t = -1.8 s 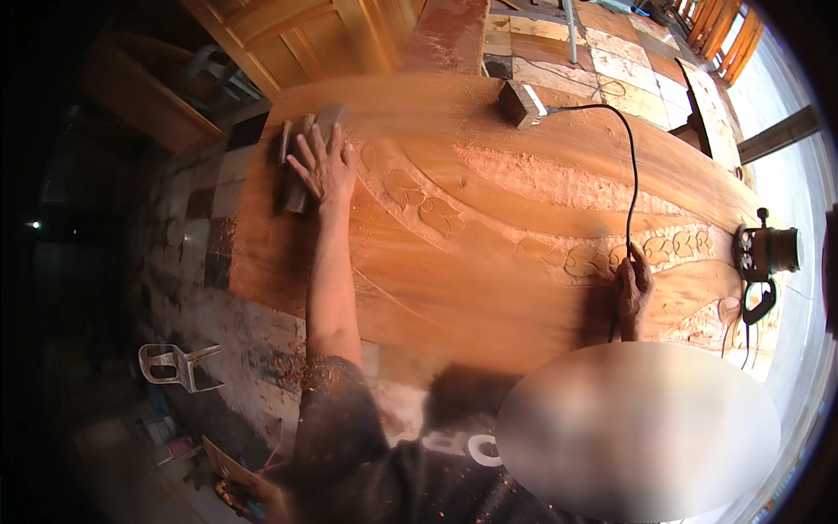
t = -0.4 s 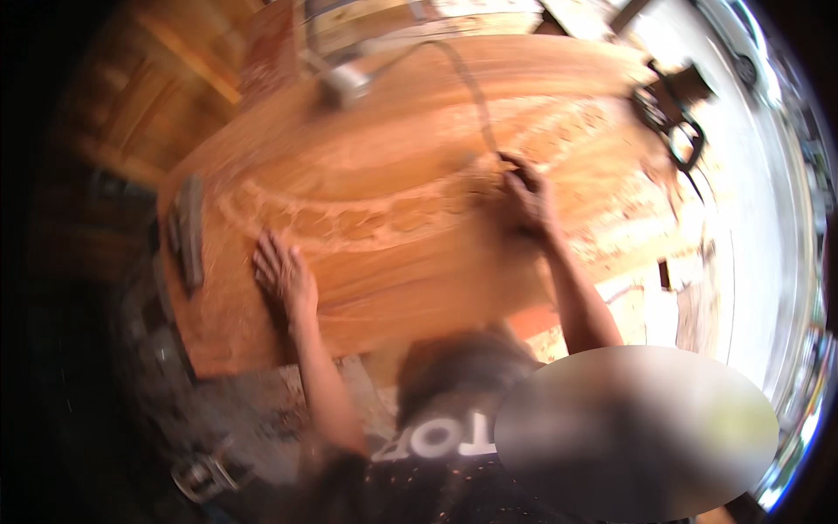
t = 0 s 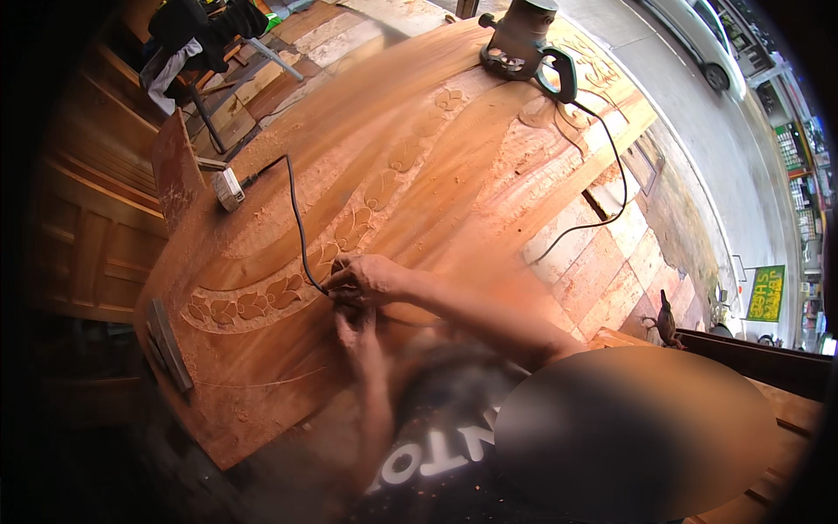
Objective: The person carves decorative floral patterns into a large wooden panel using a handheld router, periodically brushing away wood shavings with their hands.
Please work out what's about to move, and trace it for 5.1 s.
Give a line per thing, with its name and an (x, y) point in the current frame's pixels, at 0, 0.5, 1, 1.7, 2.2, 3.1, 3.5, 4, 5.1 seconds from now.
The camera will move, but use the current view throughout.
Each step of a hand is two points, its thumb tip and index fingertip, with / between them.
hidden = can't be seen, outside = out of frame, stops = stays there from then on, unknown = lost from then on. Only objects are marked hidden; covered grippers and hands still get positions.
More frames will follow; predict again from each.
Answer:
black power cord: (330, 293) (317, 353) (347, 319) stops
left hand: (365, 307)/(344, 290) (316, 345)/(283, 327) (305, 340)/(282, 330) (292, 344)/(273, 335) (264, 318)/(244, 305) (296, 300)/(278, 280) (295, 301)/(278, 279) (288, 297)/(266, 280) (270, 297)/(255, 289)
right hand: (335, 298)/(327, 288) (465, 228)/(466, 211) (465, 221)/(468, 210) (462, 230)/(465, 206) (456, 217)/(473, 184) (466, 205)/(490, 180) unknown

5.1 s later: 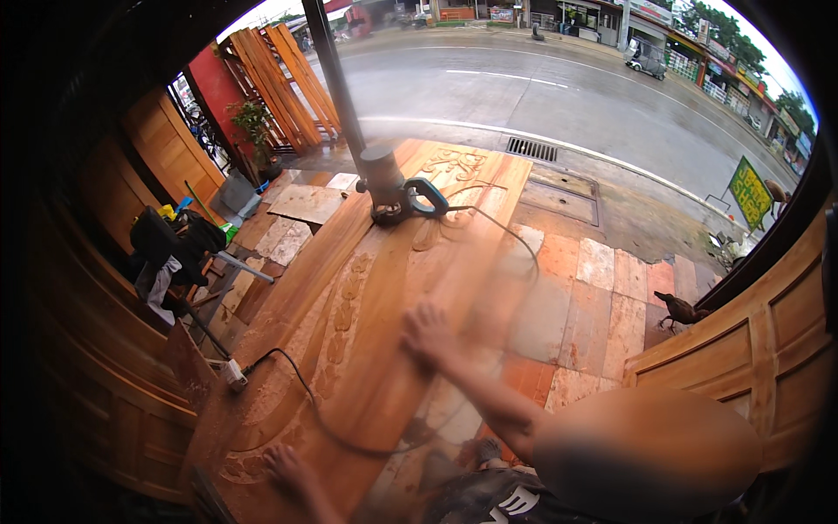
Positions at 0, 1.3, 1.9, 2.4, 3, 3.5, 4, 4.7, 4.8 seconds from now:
right hand: (403, 335)/(410, 307) (415, 328)/(426, 301) stops

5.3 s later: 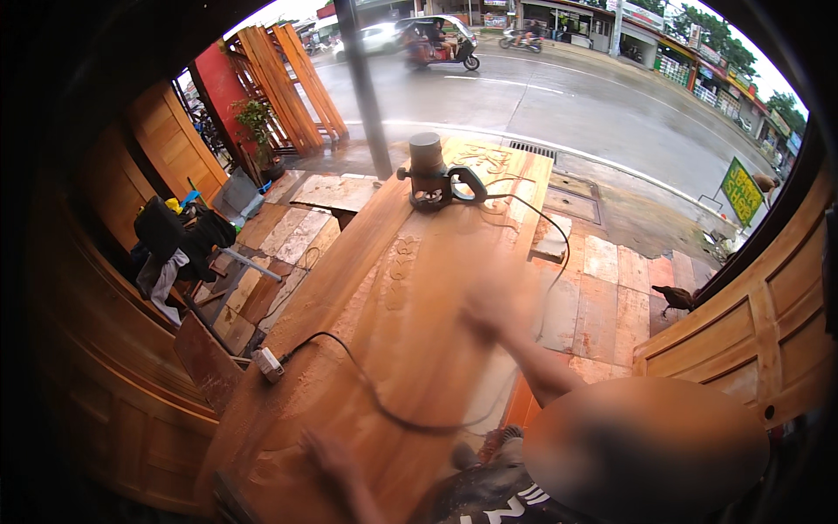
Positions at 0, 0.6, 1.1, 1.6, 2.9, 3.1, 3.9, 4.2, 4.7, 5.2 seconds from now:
left hand: (333, 439)/(309, 429) (325, 447)/(307, 440) (330, 444)/(308, 434) (338, 436)/(315, 425) (334, 444)/(310, 433) (334, 443)/(313, 434) (323, 454)/(301, 444) (315, 451)/(295, 444) (320, 451)/(300, 442) (331, 451)/(313, 442)
right hand: (460, 309)/(468, 285) (451, 313)/(458, 288) (452, 312)/(459, 289) (470, 308)/(474, 287) (445, 315)/(455, 290) (447, 310)/(458, 281) (437, 321)/(444, 290) stops

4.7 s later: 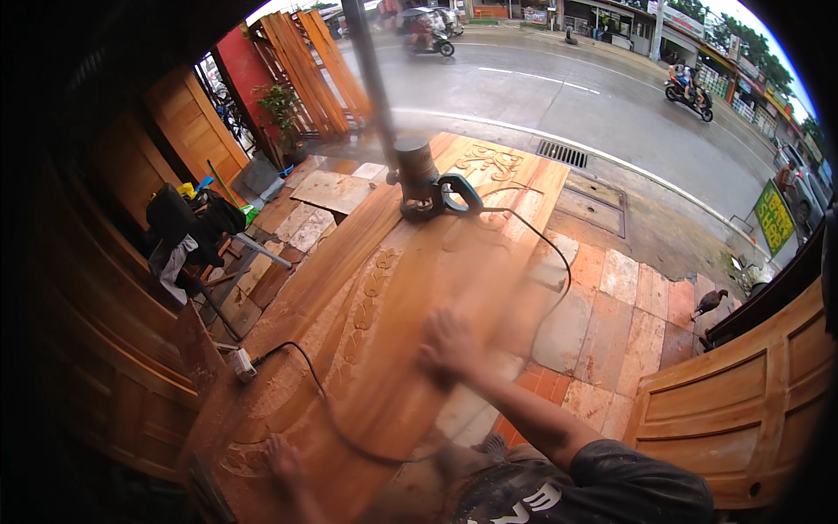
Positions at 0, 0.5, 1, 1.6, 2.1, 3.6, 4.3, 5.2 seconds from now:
left hand: (288, 447)/(272, 435) (298, 448)/(285, 436) (299, 447)/(284, 434) (298, 442)/(282, 430) (294, 446)/(278, 433) (296, 443)/(281, 433) (302, 451)/(287, 437) (327, 427)/(309, 407)
right hand: (422, 347)/(434, 313) (423, 346)/(436, 312) (425, 346)/(437, 312) (429, 347)/(441, 315) (425, 346)/(438, 313) (431, 350)/(438, 319) (433, 346)/(447, 312) (493, 423)/(502, 397)

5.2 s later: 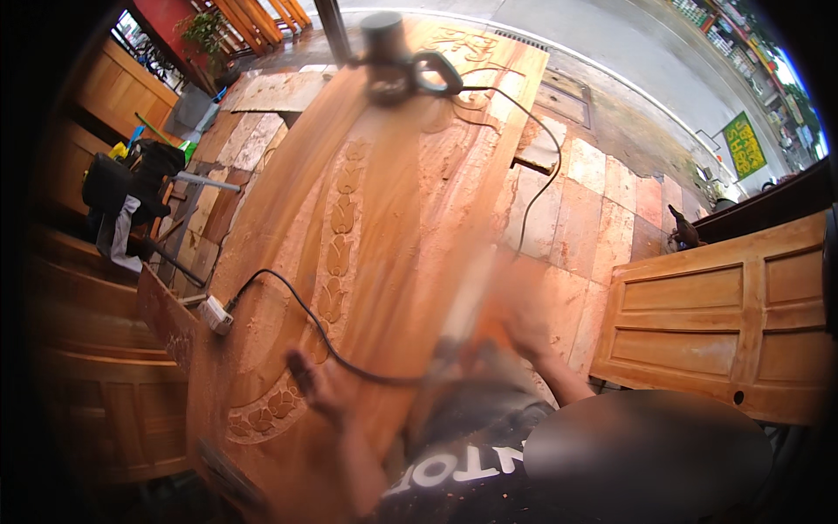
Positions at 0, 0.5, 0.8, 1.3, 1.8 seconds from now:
black power cord: (354, 369) (354, 369) (323, 325) (329, 396) (313, 409)
left hand: (326, 361)/(301, 343) (395, 289)/(368, 268) (365, 314)/(345, 296) (340, 398)/(325, 383) (326, 416)/(317, 410)
right hand: (500, 317)/(506, 287) (564, 379)/(568, 375) (560, 337)/(563, 330) (485, 321)/(477, 298) (476, 353)/(463, 332)

